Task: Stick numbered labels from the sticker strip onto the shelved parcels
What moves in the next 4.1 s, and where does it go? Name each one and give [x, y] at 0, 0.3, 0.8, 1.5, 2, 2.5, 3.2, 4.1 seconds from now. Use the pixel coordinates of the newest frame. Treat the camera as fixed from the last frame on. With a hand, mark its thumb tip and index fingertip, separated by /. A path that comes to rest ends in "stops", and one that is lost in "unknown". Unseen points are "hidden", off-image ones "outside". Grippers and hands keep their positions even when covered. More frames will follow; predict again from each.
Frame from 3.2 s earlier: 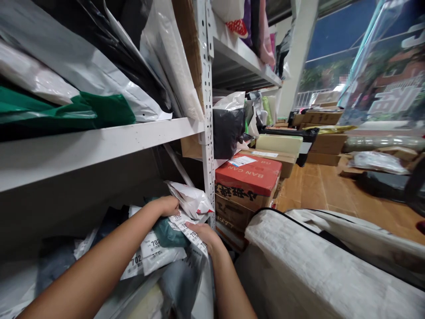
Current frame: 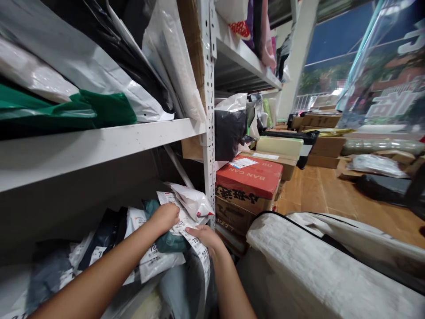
strip of numbered stickers: [202, 253] [218, 254] [201, 254] [194, 246] [196, 244] [205, 247] [204, 231] [199, 242]
white mailer parcel with red mark: [195, 201] [195, 201] [195, 201] [195, 201] [195, 201] [195, 201] [186, 197] [187, 199]
left hand: [177, 218]/[176, 221] [176, 219]/[175, 219] [176, 221]/[182, 227] [188, 211]/[187, 211] unknown
right hand: [183, 228]/[190, 235] [205, 232]/[206, 241] [197, 223]/[194, 218] [190, 216]/[192, 224] [191, 217]/[197, 227] [197, 231]/[198, 237] [202, 212]/[200, 210] [195, 212]/[202, 222]

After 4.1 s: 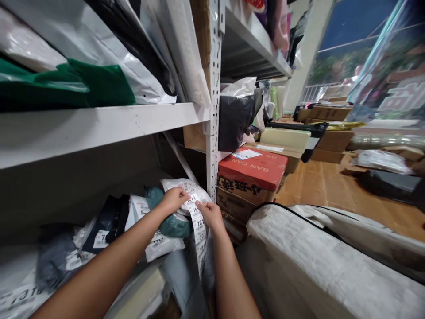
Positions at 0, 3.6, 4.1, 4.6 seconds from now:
strip of numbered stickers: [199, 230] outside hidden hidden
white mailer parcel with red mark: [189, 190] outside stops
left hand: [190, 197]/[186, 202] outside unknown

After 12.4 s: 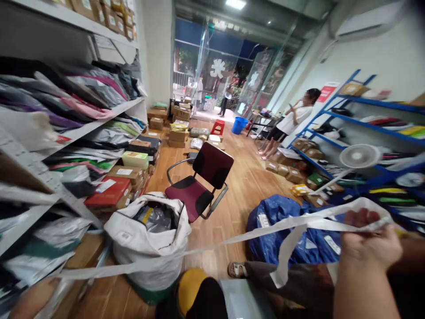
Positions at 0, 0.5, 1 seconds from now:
strip of numbered stickers: [246, 237] [273, 204] [287, 153]
right hand: [381, 225]/[376, 215] [288, 183]/[288, 183] [293, 153]/[287, 153]

